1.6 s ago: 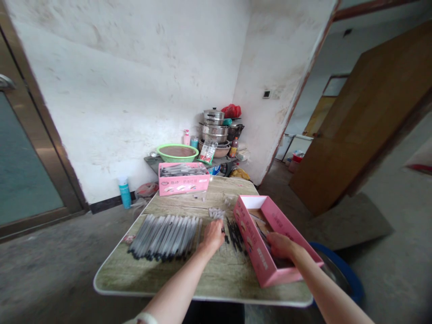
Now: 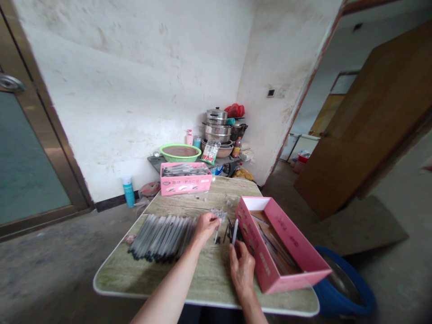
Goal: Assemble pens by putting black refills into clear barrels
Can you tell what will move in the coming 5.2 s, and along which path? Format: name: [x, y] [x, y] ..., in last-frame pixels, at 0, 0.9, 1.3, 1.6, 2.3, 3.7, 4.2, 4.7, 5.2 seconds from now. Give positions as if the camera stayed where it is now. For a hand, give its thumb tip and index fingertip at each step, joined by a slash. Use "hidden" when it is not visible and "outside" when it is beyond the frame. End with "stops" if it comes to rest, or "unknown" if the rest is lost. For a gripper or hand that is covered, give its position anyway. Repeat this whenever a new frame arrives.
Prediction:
clear pen barrel: [235, 232] [238, 227] [237, 228] [231, 230] [217, 237] [208, 226] [219, 231] stops
black pen refill: [217, 232] [215, 249] [213, 256] [216, 254] [217, 259] hidden hidden hidden hidden
left hand: [222, 220]/[220, 225] [217, 252]/[217, 248] [219, 253]/[219, 250] [225, 248]/[220, 242] [219, 223]/[218, 229] [206, 218]/[205, 219] [214, 223]/[211, 222] [217, 226]/[215, 225] [218, 227]/[216, 226]
right hand: [232, 246]/[232, 245] [234, 233]/[234, 239] [233, 233]/[231, 241] [228, 236]/[227, 248] [222, 241]/[222, 251] [222, 246]/[216, 239] [230, 238]/[231, 238] stops

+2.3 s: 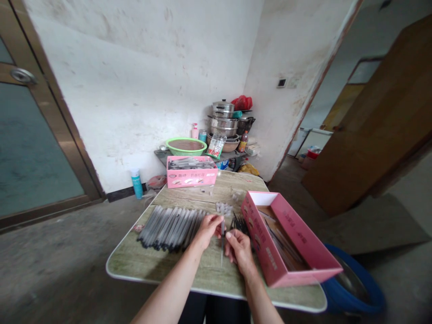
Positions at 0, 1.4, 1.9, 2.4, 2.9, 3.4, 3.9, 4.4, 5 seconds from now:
clear pen barrel: [223, 229] [214, 219] [225, 224] stops
left hand: [225, 217]/[224, 223] [212, 211]/[210, 211] [220, 216]/[217, 215] [223, 220]/[220, 218] stops
right hand: [228, 234]/[227, 244] [227, 239]/[221, 232] [235, 232]/[236, 231] [234, 231]/[235, 230] [235, 230]/[235, 230] [238, 229]/[235, 231] [236, 230]/[233, 232] stops

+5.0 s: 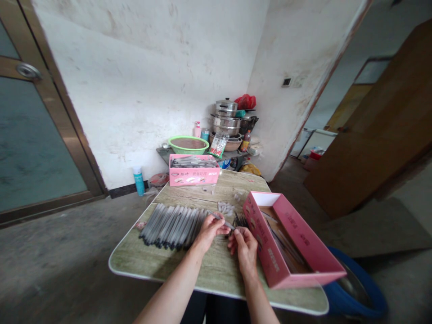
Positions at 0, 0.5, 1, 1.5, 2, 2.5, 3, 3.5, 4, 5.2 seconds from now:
clear pen barrel: [227, 224] [227, 224] [227, 225] [228, 226] [228, 225] [226, 224] [238, 217] [237, 218] [233, 220] [223, 220]
left hand: [225, 220]/[223, 218] [225, 220]/[223, 219] [225, 219]/[223, 218] [226, 221]/[226, 220] [226, 220]/[225, 219] [223, 218]/[223, 215] [221, 213]/[223, 206] [223, 216]/[223, 219] [216, 205]/[216, 201] [211, 204]/[212, 202]
right hand: [237, 230]/[234, 235] [237, 230]/[233, 239] [237, 230]/[234, 237] [240, 229]/[235, 242] [238, 230]/[234, 242] [234, 231]/[231, 243] [244, 229]/[240, 241] [243, 229]/[239, 241] [239, 231]/[236, 243] [233, 232]/[232, 247]

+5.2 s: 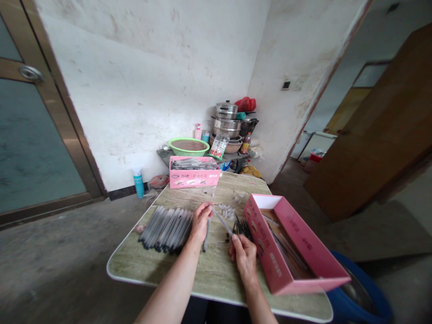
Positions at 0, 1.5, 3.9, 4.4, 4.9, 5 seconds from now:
left hand: [212, 207]/[213, 205] [218, 206]/[218, 200] [230, 218]/[234, 212] [226, 219]/[231, 213] stops
right hand: [234, 236]/[233, 251] [230, 238]/[230, 253] [284, 225]/[282, 228] unknown

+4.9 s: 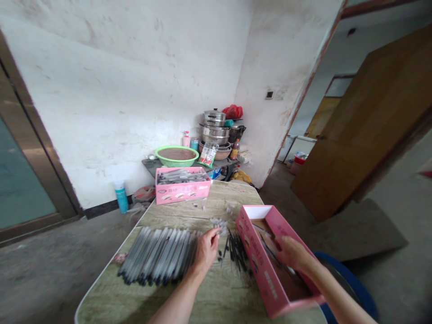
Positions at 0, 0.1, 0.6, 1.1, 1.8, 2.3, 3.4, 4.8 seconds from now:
clear pen barrel: hidden [271, 223] [241, 257] [237, 259] [238, 256] [246, 222] [243, 223] [214, 239]
black pen refill: hidden hidden hidden hidden [223, 241] [221, 239] [219, 245] [223, 258]
left hand: [217, 237]/[222, 230] [217, 236]/[222, 230] [219, 239]/[224, 238] [225, 249]/[225, 246] [224, 240]/[224, 238] [220, 245]/[222, 243] [223, 251]/[219, 244] [212, 228]/[211, 221]

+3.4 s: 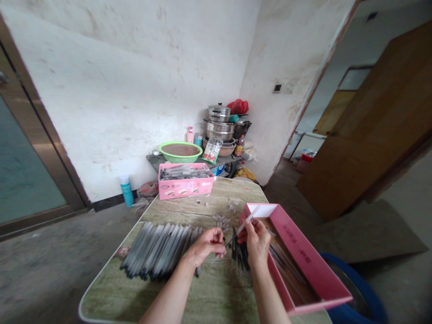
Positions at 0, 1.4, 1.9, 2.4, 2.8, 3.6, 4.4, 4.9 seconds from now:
clear pen barrel: [247, 221] [216, 236] [220, 244] [219, 234] [219, 234] [223, 235] stops
black pen refill: [221, 243] [225, 256] hidden hidden hidden hidden hidden hidden
left hand: [225, 250]/[221, 242] [214, 225]/[213, 218] [219, 230]/[218, 219] [213, 225]/[211, 215] [212, 223]/[209, 215] [215, 224]/[210, 216] [216, 226]/[213, 221] [218, 228]/[215, 226]
right hand: [247, 219]/[247, 223] [231, 261]/[228, 272] [224, 258]/[224, 272] [227, 250]/[224, 253] [227, 243]/[226, 245] [233, 246]/[233, 243] [234, 244]/[233, 243] [237, 243]/[234, 247]

